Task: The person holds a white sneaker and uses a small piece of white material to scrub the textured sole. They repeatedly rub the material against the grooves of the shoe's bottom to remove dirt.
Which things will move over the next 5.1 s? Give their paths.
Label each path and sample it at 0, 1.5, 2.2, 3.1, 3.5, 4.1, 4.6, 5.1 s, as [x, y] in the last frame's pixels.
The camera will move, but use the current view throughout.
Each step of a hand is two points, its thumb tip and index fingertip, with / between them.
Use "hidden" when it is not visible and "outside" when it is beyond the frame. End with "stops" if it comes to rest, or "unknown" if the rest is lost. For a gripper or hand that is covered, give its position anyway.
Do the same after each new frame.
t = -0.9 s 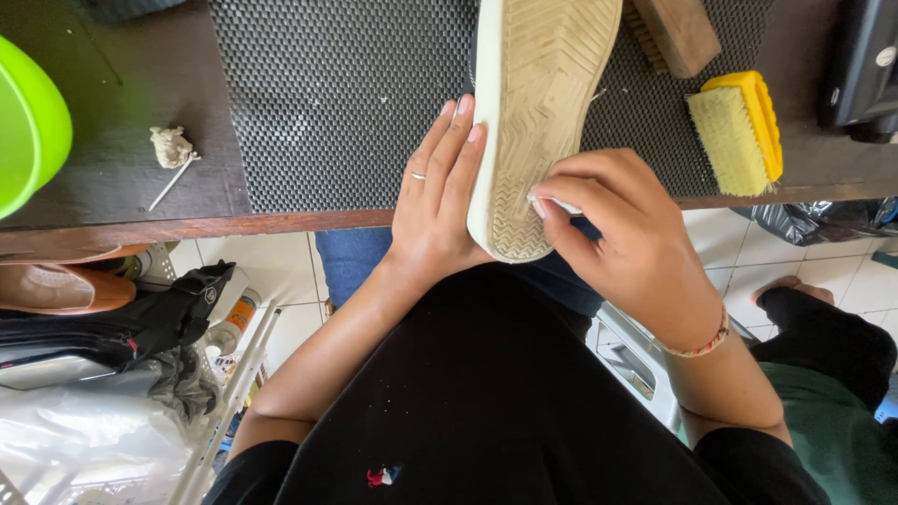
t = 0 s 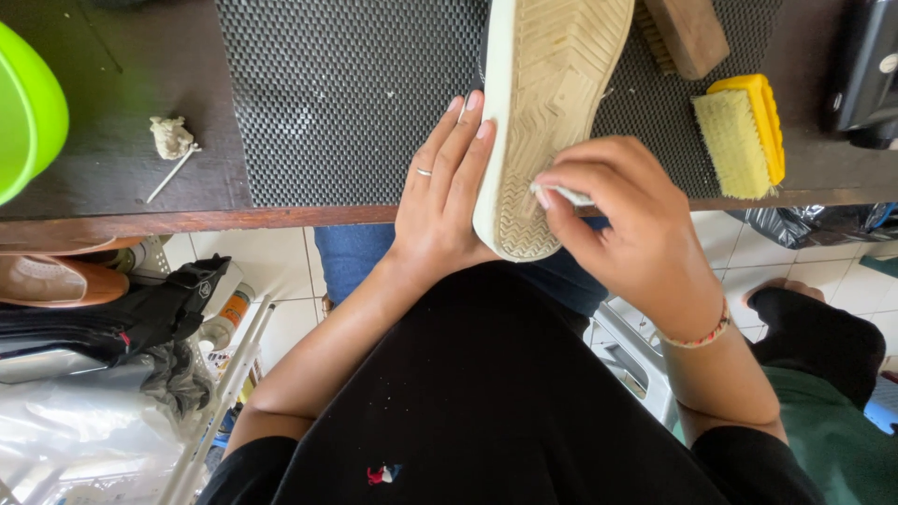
small white scrubbing wad: [557, 192] [590, 159] [567, 174] [586, 139] [587, 124] [659, 163] [605, 179] [539, 200]
left hand: [542, 229]/[485, 127] [542, 229]/[487, 127] [538, 227]/[487, 127] [544, 234]/[486, 127] [542, 226]/[487, 124] [575, 258]/[487, 118] [573, 269]/[495, 126] [566, 259]/[492, 129]
right hand: [541, 191]/[537, 185] [569, 148]/[568, 141] [550, 166]/[547, 158] [559, 144]/[560, 135] [570, 116]/[569, 113] [645, 181]/[654, 143] [594, 185]/[604, 158] [549, 212]/[543, 204]

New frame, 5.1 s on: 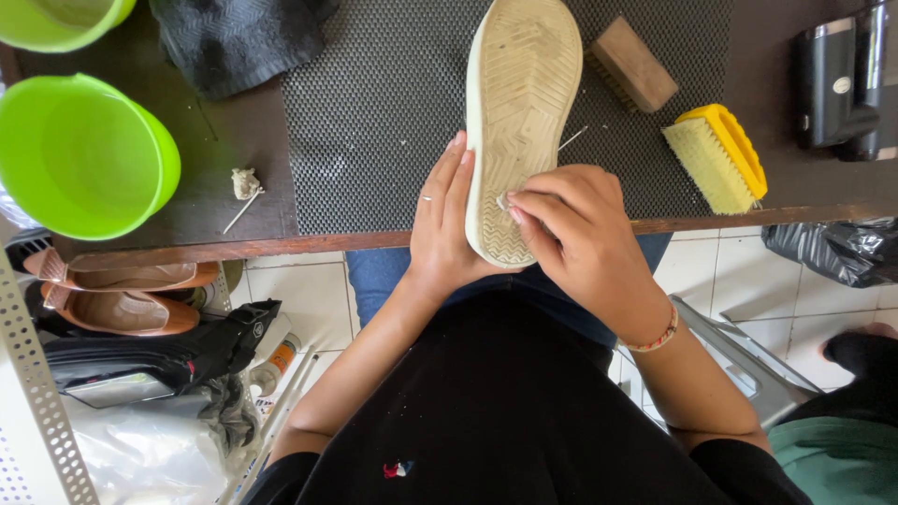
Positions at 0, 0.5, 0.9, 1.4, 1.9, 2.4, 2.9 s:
small white scrubbing wad: [507, 202] [497, 207] [497, 213] [501, 204] [485, 206] [468, 202] [477, 206]
left hand: [545, 259]/[470, 154] [542, 255]/[470, 156] [542, 261]/[472, 155] [541, 268]/[470, 154] [523, 254]/[460, 155] stops
right hand: [516, 211]/[510, 205] [505, 212]/[505, 211] [509, 214]/[505, 207] [507, 210]/[499, 201] [493, 213]/[484, 203] [477, 205]/[470, 198] [483, 208]/[481, 200]

